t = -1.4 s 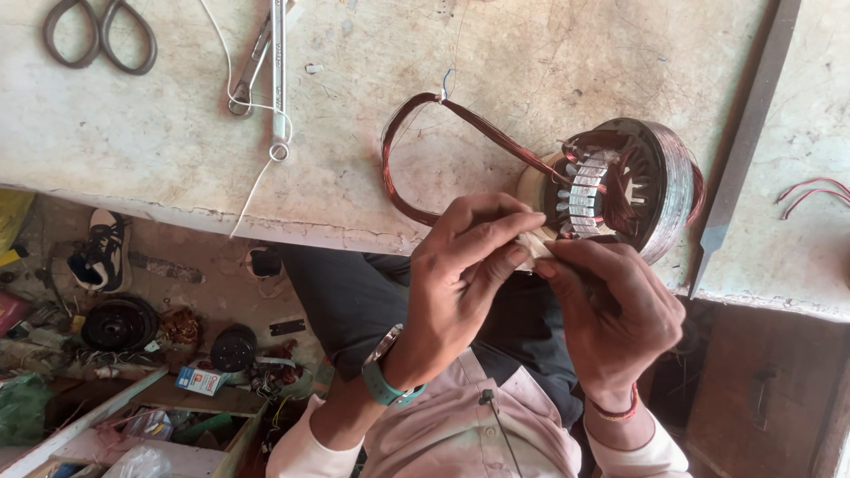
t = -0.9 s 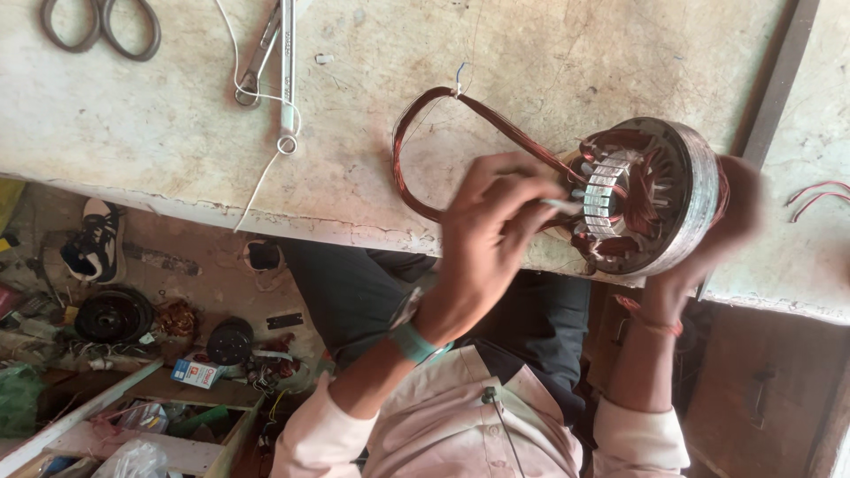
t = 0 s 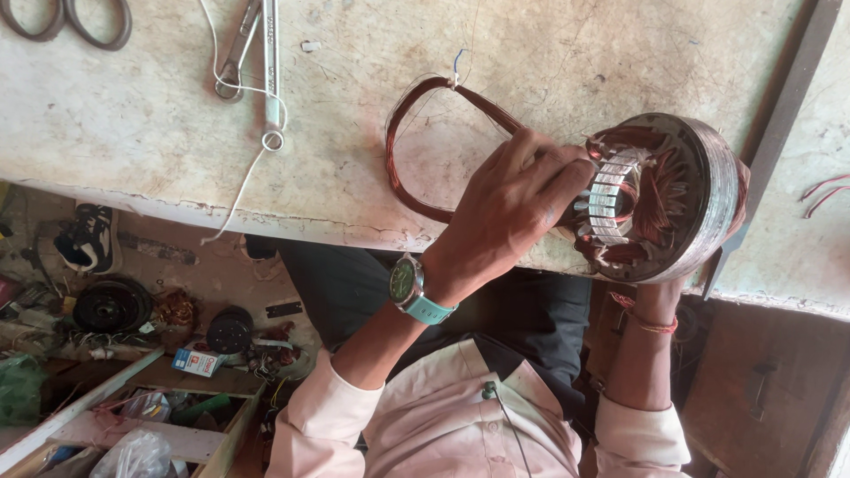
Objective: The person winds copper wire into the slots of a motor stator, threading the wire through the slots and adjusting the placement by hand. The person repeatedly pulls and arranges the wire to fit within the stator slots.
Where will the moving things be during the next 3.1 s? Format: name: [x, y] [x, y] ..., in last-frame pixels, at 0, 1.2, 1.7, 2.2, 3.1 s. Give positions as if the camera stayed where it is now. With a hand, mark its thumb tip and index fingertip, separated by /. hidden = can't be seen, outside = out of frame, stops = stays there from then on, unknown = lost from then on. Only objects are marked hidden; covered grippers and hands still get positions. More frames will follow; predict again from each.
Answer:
motor stator with copper windings: [660, 198] [661, 198] [657, 201] [663, 199] [644, 190]
left hand: [563, 192]/[586, 164] [576, 181]/[568, 172] [551, 204]/[571, 180] [562, 223]/[575, 182] [550, 237]/[580, 220]
right hand: [643, 211]/[682, 174] [644, 196]/[727, 169] [639, 221]/[670, 175] [626, 228]/[653, 178] [654, 215]/[660, 205]

